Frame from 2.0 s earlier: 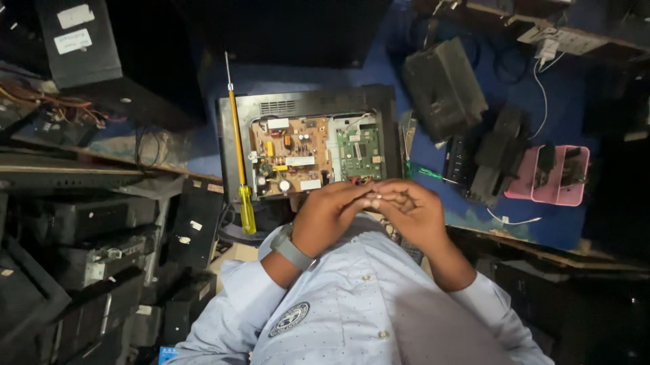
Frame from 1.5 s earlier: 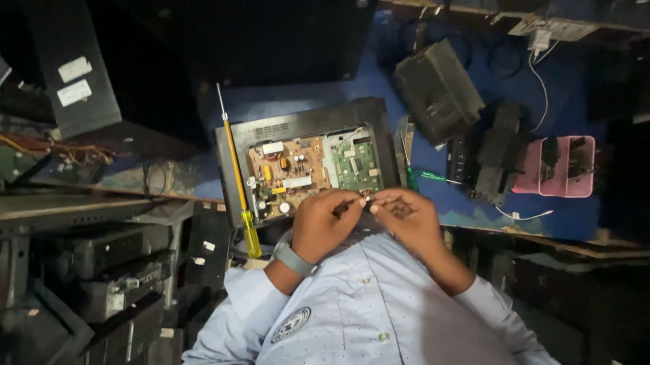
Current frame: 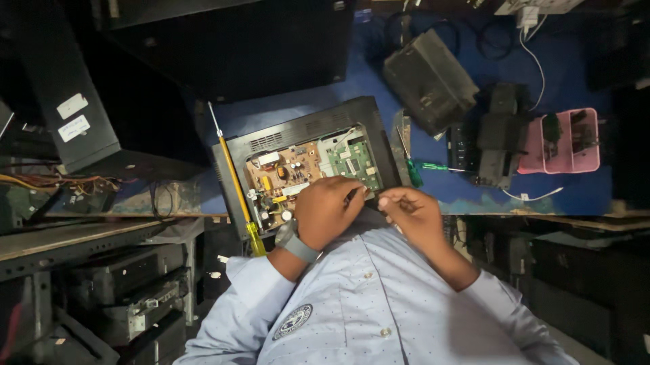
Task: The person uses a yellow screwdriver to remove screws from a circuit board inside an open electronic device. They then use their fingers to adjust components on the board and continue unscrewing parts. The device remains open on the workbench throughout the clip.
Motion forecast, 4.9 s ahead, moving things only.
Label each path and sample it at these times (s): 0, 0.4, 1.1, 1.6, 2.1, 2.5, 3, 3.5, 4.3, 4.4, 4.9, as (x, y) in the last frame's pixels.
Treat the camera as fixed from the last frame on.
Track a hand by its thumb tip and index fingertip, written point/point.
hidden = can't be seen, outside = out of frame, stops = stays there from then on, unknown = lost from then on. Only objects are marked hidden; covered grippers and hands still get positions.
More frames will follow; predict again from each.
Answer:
left hand: (363, 192)/(362, 187) (375, 186)/(372, 184) (368, 192)/(371, 187) (369, 194)/(369, 189) (372, 192)/(371, 189) (363, 195)/(369, 191) (365, 193)/(371, 185) (369, 190)/(372, 181) stops
right hand: (384, 203)/(382, 197) (397, 211)/(396, 209) stops

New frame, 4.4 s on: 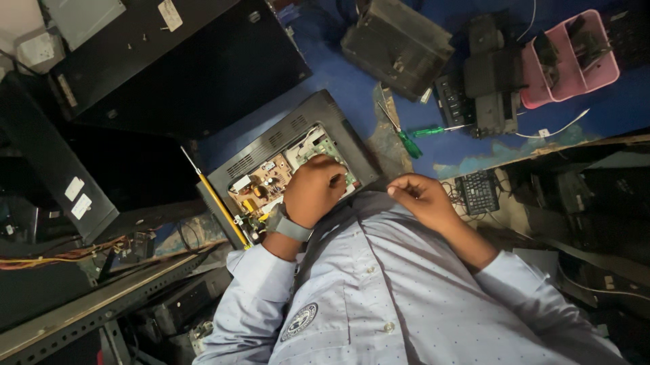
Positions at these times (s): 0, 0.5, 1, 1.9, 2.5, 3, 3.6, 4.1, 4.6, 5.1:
left hand: (340, 179)/(342, 175) (344, 178)/(346, 173) (351, 177)/(344, 179) (355, 176)/(343, 176) (356, 180)/(348, 176) (344, 176)/(342, 175) (337, 181)/(334, 172) (334, 185)/(338, 175) (333, 195)/(336, 189) (341, 205)/(337, 195)
right hand: (391, 191)/(390, 190) (392, 190)/(390, 190) (393, 191)/(391, 190) (398, 192)/(397, 190) (397, 194)/(396, 193) (404, 198)/(403, 196) (413, 203)/(411, 202) (411, 204)/(409, 204) (348, 200)/(347, 181) (344, 200)/(343, 191)

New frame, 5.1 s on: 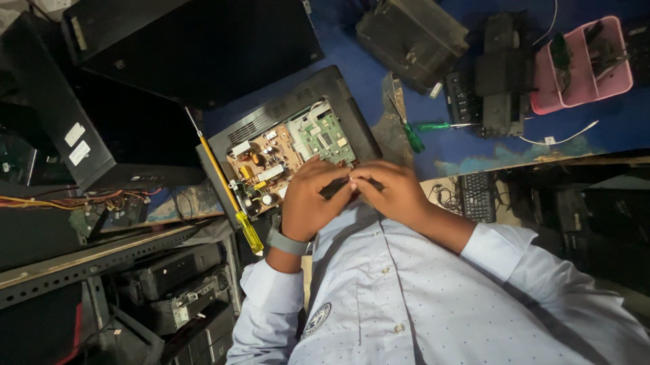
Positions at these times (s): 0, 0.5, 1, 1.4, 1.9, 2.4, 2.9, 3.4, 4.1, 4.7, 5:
left hand: (352, 186)/(349, 176) (340, 161)/(347, 151) (345, 152)/(344, 148) (345, 153)/(344, 149) (346, 154)/(345, 152) (349, 155)/(347, 155) (353, 161)/(346, 160) (351, 158)/(346, 160) (351, 159)/(349, 157) (355, 163)/(353, 160) (321, 184)/(311, 170)
right hand: (355, 182)/(354, 173) (376, 184)/(377, 166) (419, 196)/(419, 181) (417, 198)/(419, 185) (417, 199)/(417, 188) (417, 200)/(416, 190) (417, 201)/(416, 190) (417, 202)/(416, 193) (418, 204)/(417, 195) (417, 205)/(415, 194) (407, 201)/(405, 191)

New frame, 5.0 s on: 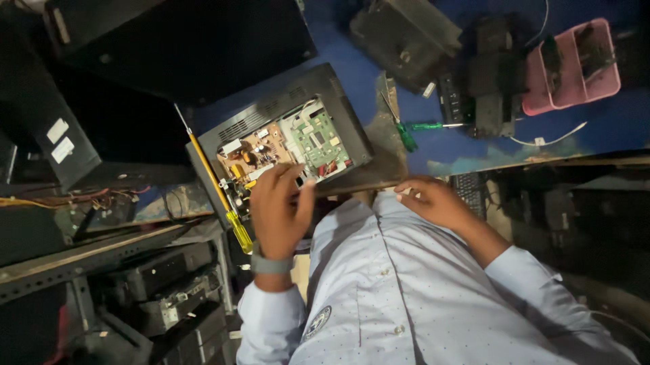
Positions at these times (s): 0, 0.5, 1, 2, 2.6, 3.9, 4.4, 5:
left hand: (310, 181)/(300, 167) (200, 212)/(193, 204) (207, 185)/(200, 177) stops
right hand: (397, 199)/(395, 190) (334, 178)/(333, 145) (341, 173)/(334, 146) (315, 128)/(313, 114) (310, 119)/(309, 108) (314, 116)/(309, 107) (306, 116)/(304, 107) (308, 117)/(304, 111)

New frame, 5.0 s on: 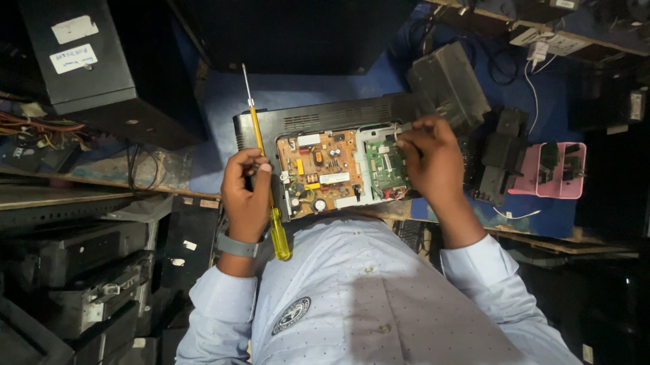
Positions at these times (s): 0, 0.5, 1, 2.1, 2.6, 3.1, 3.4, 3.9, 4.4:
right hand: (402, 144)/(401, 138) (405, 149)/(400, 141) (398, 147)/(401, 138) (400, 143)/(401, 138) (406, 144)/(399, 140) (389, 145)/(381, 125) (376, 149)/(375, 141) (374, 147)/(374, 141) (380, 149)/(372, 143)

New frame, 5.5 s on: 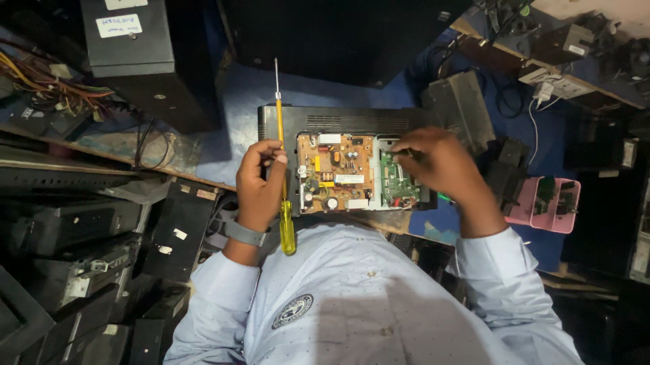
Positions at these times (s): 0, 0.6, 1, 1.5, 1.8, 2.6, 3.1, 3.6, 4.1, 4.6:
long yellow screwdriver: (282, 162) (282, 162) (282, 162) (282, 162) (282, 162) (264, 169) (308, 203) (386, 270) (547, 240) (446, 186)
left hand: (283, 158)/(280, 145) (282, 159)/(278, 145) (284, 158)/(280, 144) (278, 178)/(273, 164) (285, 191)/(272, 169) (275, 192)/(264, 169) (330, 230)/(287, 201) (358, 246)/(355, 239) (423, 233)/(421, 218) (402, 214)/(401, 204)
right hand: (396, 161)/(393, 150) (395, 155)/(390, 155) (388, 157)/(387, 152) (440, 184)/(444, 177) (420, 210)/(423, 204) (395, 254)/(392, 243) (384, 284)/(386, 239) (476, 297)/(470, 271) outside (549, 215)/(551, 156)

